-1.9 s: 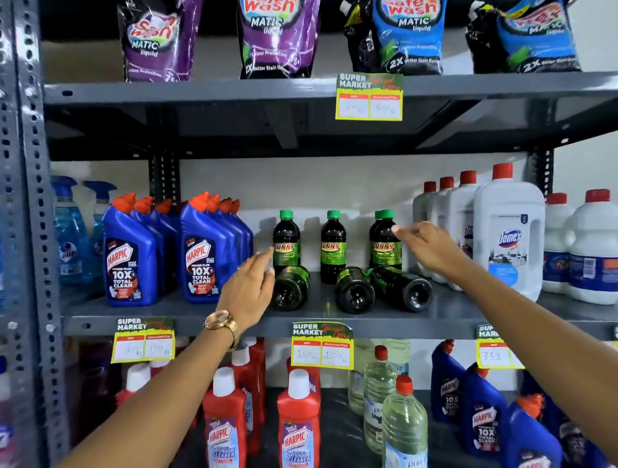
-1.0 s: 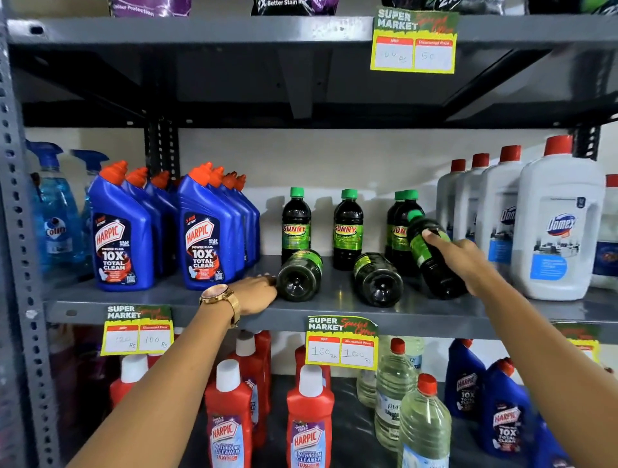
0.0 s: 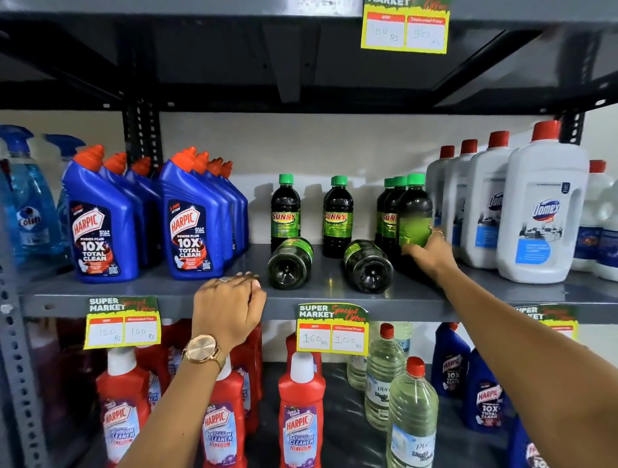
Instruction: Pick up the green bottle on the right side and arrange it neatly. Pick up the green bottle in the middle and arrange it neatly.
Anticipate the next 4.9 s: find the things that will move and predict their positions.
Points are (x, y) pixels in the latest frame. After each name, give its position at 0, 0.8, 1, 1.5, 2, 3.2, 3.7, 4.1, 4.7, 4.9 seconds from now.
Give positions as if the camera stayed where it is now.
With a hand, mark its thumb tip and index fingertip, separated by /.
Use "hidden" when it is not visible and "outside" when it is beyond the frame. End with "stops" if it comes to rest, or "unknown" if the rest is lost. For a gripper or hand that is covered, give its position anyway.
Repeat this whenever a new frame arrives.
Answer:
dark Sunny bottle with green cap: (368, 266) (368, 266) (368, 266) (367, 268) (371, 230) (345, 222) stops
right hand: (400, 247)/(424, 236) (393, 256)/(421, 245) (388, 256)/(431, 241) (338, 246)/(369, 264) (361, 215)/(374, 234) (316, 244)/(352, 236) (328, 252)/(351, 242) (333, 256)/(358, 244) (274, 241)/(308, 266) (276, 242)/(290, 265)

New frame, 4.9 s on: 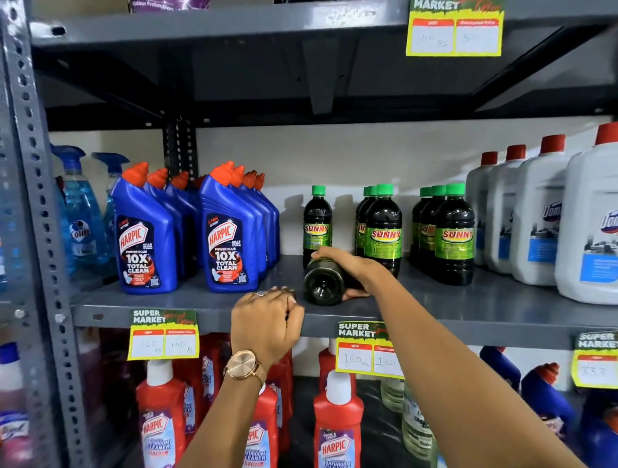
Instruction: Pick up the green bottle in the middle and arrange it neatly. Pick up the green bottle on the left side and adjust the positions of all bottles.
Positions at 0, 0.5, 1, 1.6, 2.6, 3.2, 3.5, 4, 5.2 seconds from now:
dark Sunny bottle with green cap: (324, 280) (325, 238) (323, 236) (322, 235) stops
left hand: (290, 303)/(288, 319) (291, 306)/(290, 318) (290, 303)/(289, 318) (292, 305)/(293, 312) (291, 305)/(290, 317) (291, 305)/(291, 320) (292, 305)/(291, 319) (293, 306)/(289, 322) (332, 279)/(316, 266)
right hand: (312, 255)/(326, 278) (305, 250)/(334, 243) (302, 259)/(329, 250) (313, 266)/(326, 253) (313, 271)/(333, 255) (298, 273)/(329, 253) (305, 274)/(332, 250) (306, 274)/(334, 250) (367, 275)/(388, 262)

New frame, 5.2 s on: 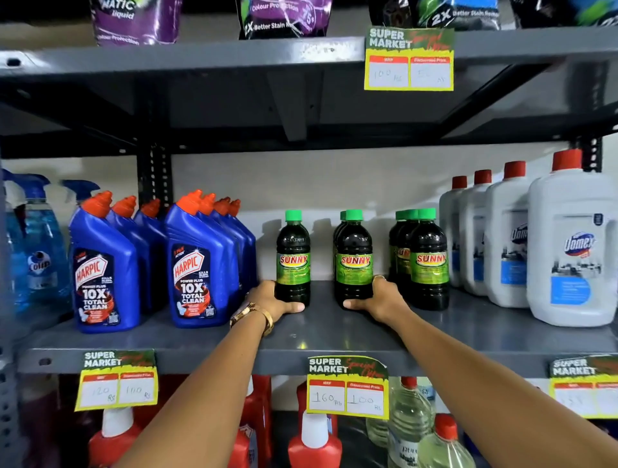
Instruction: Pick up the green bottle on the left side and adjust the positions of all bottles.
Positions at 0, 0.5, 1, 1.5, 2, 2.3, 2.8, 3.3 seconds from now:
left hand: (307, 308)/(292, 293) (307, 309)/(293, 294) (306, 308)/(288, 294) (305, 308)/(289, 295) (343, 323)/(336, 311) (377, 323)/(371, 310) (376, 324)/(371, 310) (370, 323)/(371, 308)
right hand: (343, 303)/(364, 287) (344, 301)/(370, 283) (342, 304)/(368, 284) (343, 306)/(369, 285) (418, 258)/(426, 271) (407, 292)/(434, 283) (407, 302)/(432, 285) (407, 302)/(431, 285)

